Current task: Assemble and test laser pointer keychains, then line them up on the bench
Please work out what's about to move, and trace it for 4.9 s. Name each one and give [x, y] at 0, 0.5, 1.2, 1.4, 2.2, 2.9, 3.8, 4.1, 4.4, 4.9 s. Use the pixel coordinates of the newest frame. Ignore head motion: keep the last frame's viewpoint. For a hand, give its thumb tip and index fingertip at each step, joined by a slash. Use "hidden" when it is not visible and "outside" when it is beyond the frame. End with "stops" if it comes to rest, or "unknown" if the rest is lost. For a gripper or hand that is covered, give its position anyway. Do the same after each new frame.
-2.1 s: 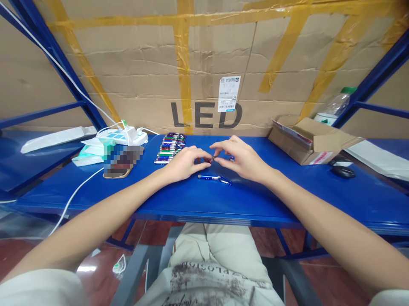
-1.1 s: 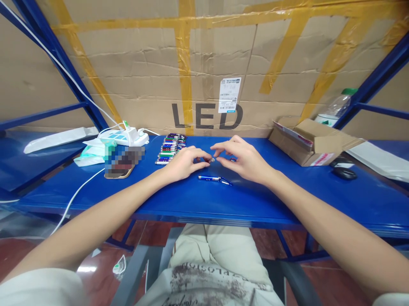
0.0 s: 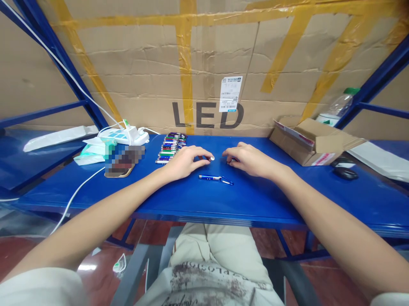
small silver end cap: hidden hidden hidden hidden [229, 160] [216, 157] [214, 158] [214, 160] [215, 161] [214, 157]
right hand: [231, 161]/[222, 160] [225, 159]/[216, 152] [219, 158]/[209, 149] [219, 158]/[210, 149] [231, 161]/[230, 162] [221, 157]/[217, 157] [218, 158]/[219, 162] [217, 159]/[218, 162] [215, 163]/[220, 162] [215, 158]/[218, 159]

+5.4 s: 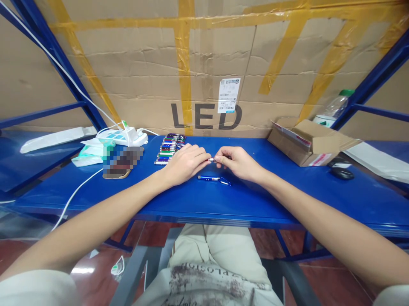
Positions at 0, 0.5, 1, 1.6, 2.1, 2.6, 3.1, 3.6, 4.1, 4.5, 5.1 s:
right hand: [212, 157]/[217, 164] [212, 158]/[219, 162] [214, 159]/[216, 161] [212, 160]/[216, 163] [213, 161]/[218, 164] [212, 160]/[217, 164] [215, 161]/[216, 161] [214, 163]/[216, 168] [231, 148]/[231, 150] [233, 159]/[237, 161] [229, 164]/[232, 166]

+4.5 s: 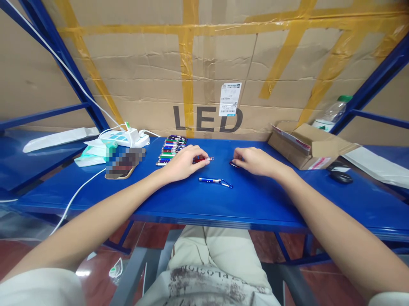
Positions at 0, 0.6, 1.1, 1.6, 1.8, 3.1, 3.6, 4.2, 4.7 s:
red keychain clip: [233, 164] [229, 165] [227, 164] [225, 166] [222, 166] [224, 163] [219, 158] [218, 162] [218, 162]
left hand: [210, 161]/[208, 161] [210, 161]/[208, 161] [211, 162]/[209, 161] [211, 162]/[209, 161] [211, 162]/[209, 161] [211, 163]/[209, 163] [213, 166]/[212, 166] [213, 168]/[214, 167] [214, 169]/[215, 168]
right hand: [234, 162]/[238, 164] [229, 166]/[232, 168] [228, 165]/[229, 165] [224, 167]/[229, 170] [224, 165]/[222, 170] [225, 163]/[228, 165] [220, 161]/[218, 158] [219, 166]/[215, 164] [219, 166]/[218, 165]

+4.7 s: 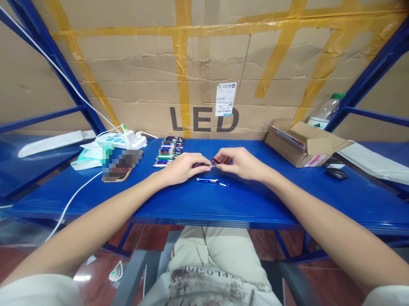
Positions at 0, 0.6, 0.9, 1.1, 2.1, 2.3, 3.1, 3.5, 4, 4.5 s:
red laser pointer: [206, 164] [206, 164] [205, 163] [204, 161] [205, 159] [204, 158] [201, 157] [202, 160] [205, 166] [206, 171]
red keychain clip: [215, 162] [215, 162] [215, 162] [216, 162] [216, 158] [217, 157] [217, 157] [217, 160] [218, 167] [222, 172]
left hand: [211, 169]/[212, 168] [211, 168]/[213, 167] [210, 166]/[211, 165] [209, 164]/[210, 163] [208, 160]/[209, 161] [208, 160]/[209, 159] [209, 158]/[208, 158] [208, 162]/[207, 161] [207, 168]/[207, 168] [207, 172]/[209, 171]
right hand: [216, 166]/[216, 165] [217, 167]/[217, 167] [217, 166]/[218, 166] [217, 167]/[217, 166] [215, 161]/[214, 161] [214, 160]/[216, 162] [214, 161]/[218, 162] [214, 159]/[219, 163] [218, 165]/[221, 165] [223, 173]/[225, 173]

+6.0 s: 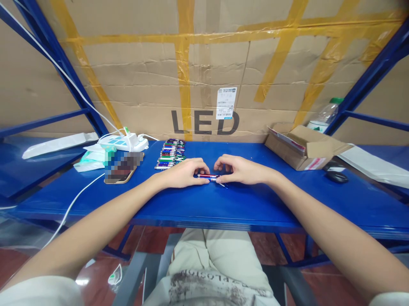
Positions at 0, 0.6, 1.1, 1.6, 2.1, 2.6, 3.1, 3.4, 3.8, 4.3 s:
red laser pointer: [206, 176] [210, 170] stops
blue laser pointer keychain: [208, 180] [210, 173] [211, 172] [211, 171] [211, 171] [210, 174] [209, 177] [214, 156] [220, 153] [219, 160]
left hand: [209, 181]/[210, 176] [205, 173]/[205, 169] [205, 172]/[203, 168] [201, 169]/[201, 166] [195, 163]/[197, 165] [197, 159]/[199, 161] [199, 146]/[201, 151] [195, 139]/[199, 147] [180, 126]/[199, 140] [177, 125]/[202, 138]
right hand: [216, 181]/[216, 172] [220, 173]/[220, 171] [220, 173]/[221, 171] [225, 161]/[226, 165] [221, 165]/[220, 165] [213, 177]/[211, 174] [211, 177]/[213, 177] [216, 159]/[213, 158] [217, 156]/[213, 158] [217, 163]/[213, 164]

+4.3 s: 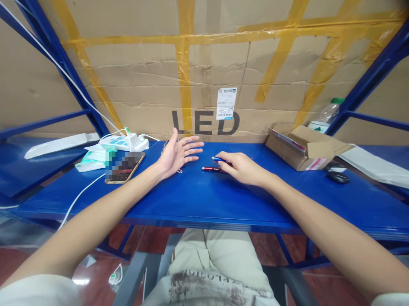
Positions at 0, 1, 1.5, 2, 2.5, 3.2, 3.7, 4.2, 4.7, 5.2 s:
red laser pointer: [211, 168] [211, 168] [211, 168] [211, 168] [211, 168] [212, 169] [217, 160] stops
blue laser pointer keychain: [219, 160] [218, 162] [218, 162] [214, 172] [212, 178] [215, 179] stops
right hand: [217, 163]/[213, 164] [216, 166]/[214, 169] [216, 166]/[211, 169] [214, 175]/[210, 171] [212, 181]/[214, 179] [215, 171]/[216, 174] [219, 163]/[213, 162] [219, 162]/[213, 162] [216, 164]/[209, 164] [217, 164]/[210, 162]

